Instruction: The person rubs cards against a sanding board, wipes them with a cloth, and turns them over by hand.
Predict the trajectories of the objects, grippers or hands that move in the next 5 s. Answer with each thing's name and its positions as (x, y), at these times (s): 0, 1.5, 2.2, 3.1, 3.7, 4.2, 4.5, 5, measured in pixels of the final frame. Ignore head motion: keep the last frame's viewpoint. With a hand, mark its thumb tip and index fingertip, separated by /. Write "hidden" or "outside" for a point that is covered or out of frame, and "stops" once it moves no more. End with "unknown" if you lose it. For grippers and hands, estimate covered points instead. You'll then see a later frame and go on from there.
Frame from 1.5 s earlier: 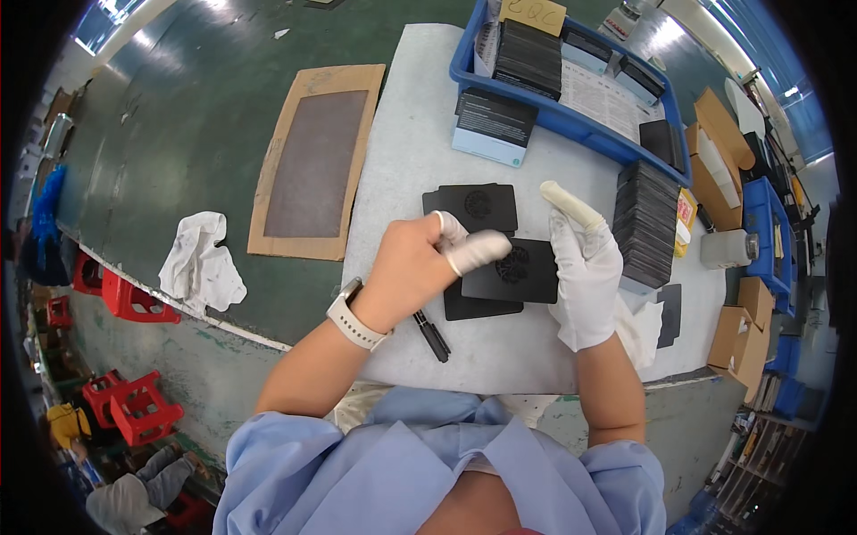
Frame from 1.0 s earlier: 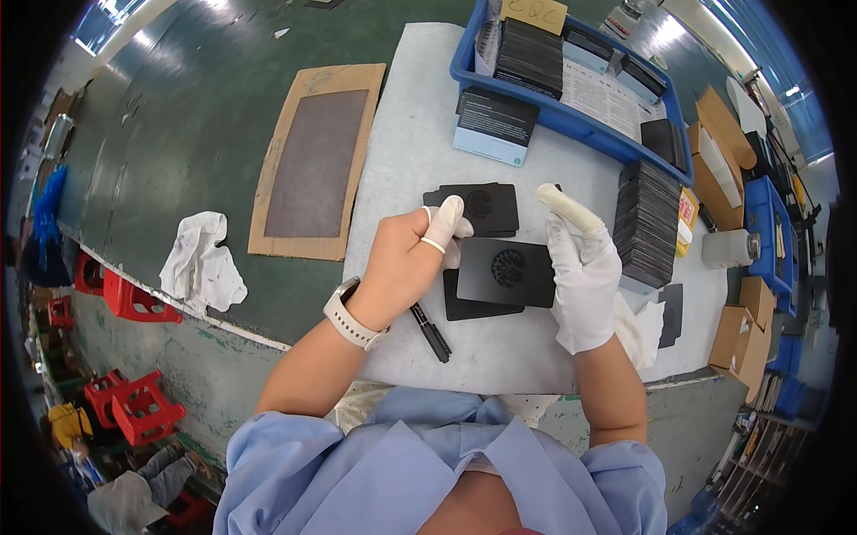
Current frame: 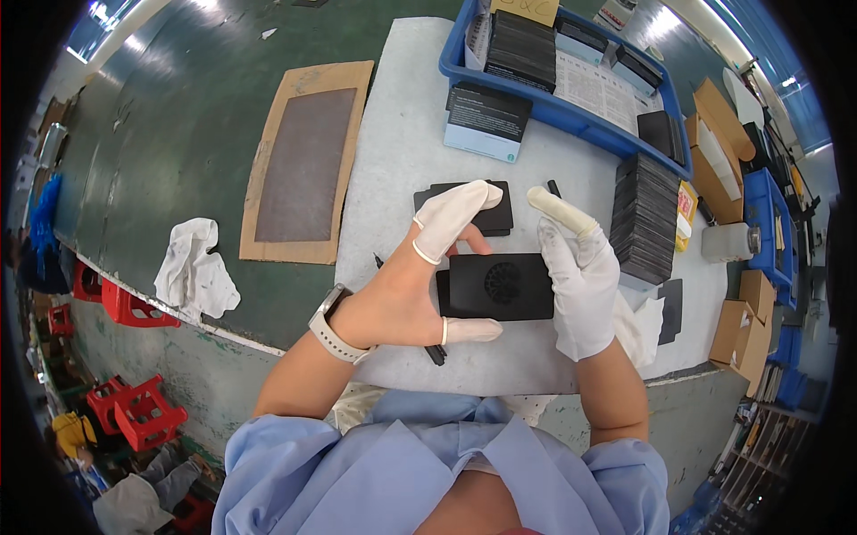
black card with round emblem and pale blue stripe on reverse: (502, 286) (505, 298) (517, 278) (522, 268) (495, 207) (345, 217) (294, 197) (291, 198)
left hand: (489, 335)/(490, 187) (496, 345)/(522, 219) (486, 325)/(501, 198) (472, 276)/(463, 177) (501, 270)/(454, 195) (409, 300)/(373, 264) (353, 302)/(321, 262) (344, 298)/(318, 260)
right hand: (546, 228)/(541, 196) (535, 235)/(533, 199) (555, 214)/(557, 183) (566, 213)/(573, 182) (563, 231)/(595, 169) (364, 190)/(319, 132) (320, 193)/(258, 159) (307, 201)/(267, 164)

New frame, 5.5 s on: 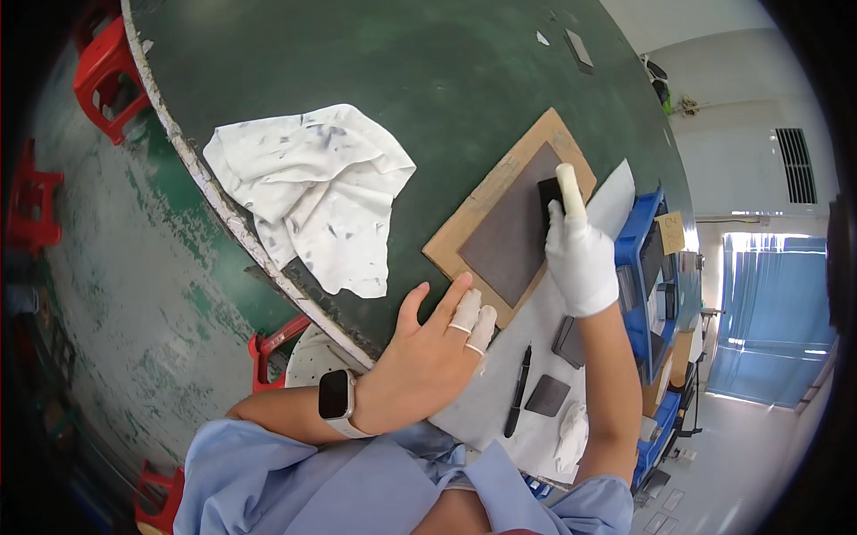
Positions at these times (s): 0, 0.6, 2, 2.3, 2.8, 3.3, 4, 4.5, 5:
black card with round emblem and pale blue stripe on reverse: (550, 202) hidden (577, 281) (550, 318) (518, 351) (511, 326) (509, 377) (507, 355) (514, 369)
left hand: (477, 358)/(484, 316) (474, 354)/(476, 313) (516, 382)/(516, 355) (518, 365)/(503, 367) (484, 371)/(468, 382) (505, 374)/(492, 277) (495, 418)/(503, 341) (503, 399)/(487, 333) (517, 407)/(503, 354)
right hand: (542, 237)/(548, 184) (530, 231)/(524, 184) (585, 286)/(591, 252) (537, 340)/(545, 302) (567, 339)/(582, 280) (516, 361)/(533, 288) (598, 265)/(614, 229) (548, 360)/(573, 299) (551, 373)/(563, 327)

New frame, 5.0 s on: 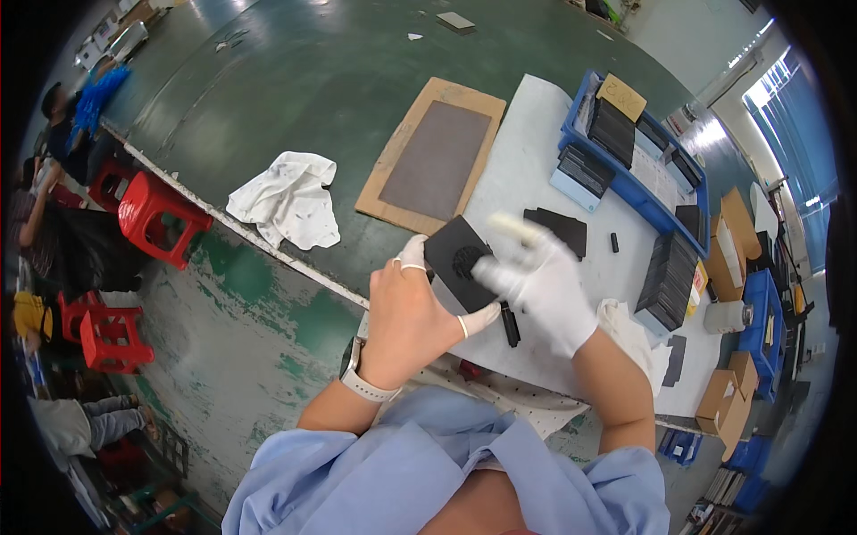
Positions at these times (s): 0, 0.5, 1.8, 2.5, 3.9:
black card with round emblem and pale blue stripe on reverse: (462, 263) (480, 281) (508, 318) (531, 355) (533, 339)
left hand: (490, 304)/(444, 253) (498, 325)/(453, 264) (519, 364)/(479, 287) (530, 395)/(514, 316) (507, 381)/(516, 296)
right hand: (500, 255)/(511, 217) (528, 247)/(534, 215) (531, 307)/(530, 261) (546, 281)/(551, 246) (538, 306)/(531, 284)

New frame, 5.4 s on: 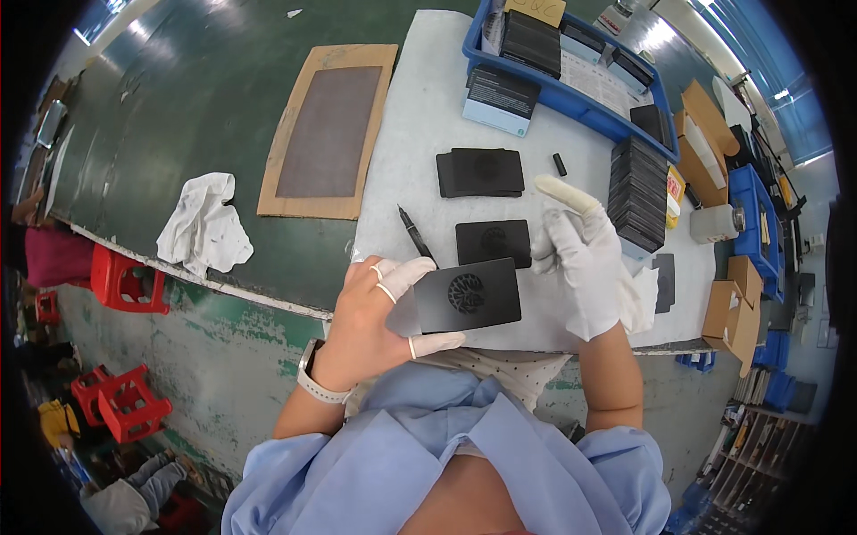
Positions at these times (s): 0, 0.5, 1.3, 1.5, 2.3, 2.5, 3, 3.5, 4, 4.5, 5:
black card with round emblem and pale blue stripe on reverse: (467, 296) (476, 280) (416, 270) (413, 273) (402, 289) (412, 290) (464, 261) (481, 297) (440, 259) (433, 261) (432, 257)
white wiping cloth: (636, 294) (636, 294) (636, 294) (636, 294) (636, 294) (636, 294) (636, 294) (636, 294) (636, 294) (611, 270) (629, 274)
left hand: (453, 338)/(434, 266) (458, 328)/(429, 249) (418, 300)/(433, 264) (402, 281)/(436, 250) (408, 297)/(423, 225) (422, 309)/(434, 224) (518, 301)/(503, 229) (540, 351)/(537, 260) (500, 309)/(470, 212) (485, 286)/(459, 218) (478, 284)/(460, 216)
right hand: (535, 223)/(534, 191) (497, 233)/(500, 192) (468, 309)/(460, 269) (455, 346)/(442, 323) (595, 269)/(606, 247) (573, 287)/(585, 247) (559, 396)/(525, 278) (600, 417)/(541, 367) (558, 351)/(563, 296) (625, 252)/(613, 246) (662, 255)/(661, 255)

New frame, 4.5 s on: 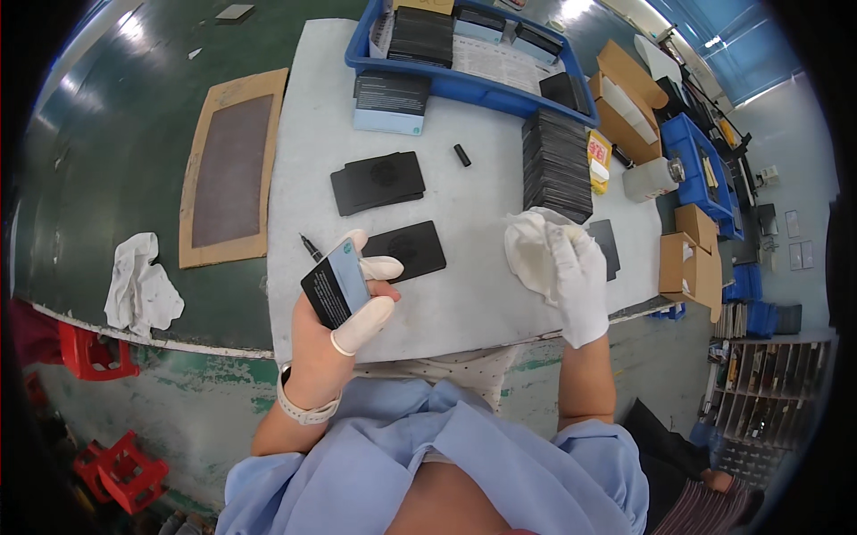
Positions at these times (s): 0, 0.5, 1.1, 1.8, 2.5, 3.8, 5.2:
black card with round emblem and pale blue stripe on reverse: (336, 286) (333, 284) (350, 284) (434, 320) (435, 332) (455, 327) hidden
white wiping cloth: (537, 254) (555, 255) (605, 313) (665, 237) (648, 249) (574, 287) (578, 291)
left hand: (388, 304)/(360, 236) (381, 303)/(358, 234) (393, 307)/(370, 237) (455, 328)/(447, 281) (456, 340)/(448, 291) (478, 350)/(451, 279) unknown
right hand: (551, 231)/(538, 227) (592, 228)/(592, 227) (704, 279)/(674, 302) (687, 183)/(680, 170) (682, 187)/(676, 169) (529, 306)/(521, 283) (509, 304)/(488, 287)

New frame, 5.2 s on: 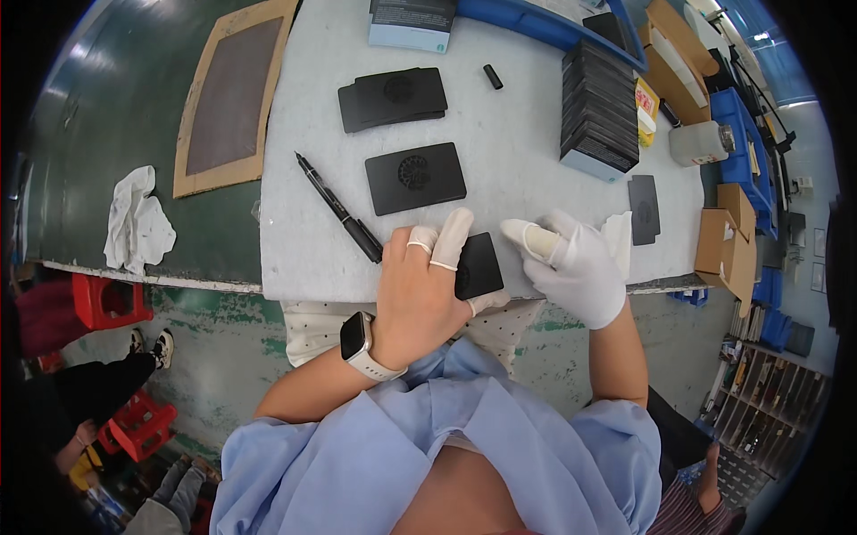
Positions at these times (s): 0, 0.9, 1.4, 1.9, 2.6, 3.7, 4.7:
white wiping cloth: (615, 245) (611, 246) (611, 247) (612, 248) (612, 249) (612, 253) (566, 269)
right hand: (534, 251)/(511, 227) (516, 259)/(496, 236) (521, 264)/(497, 242) (524, 264)/(498, 241) (525, 272)/(504, 251) (519, 272)/(502, 255) (559, 230)/(552, 258)

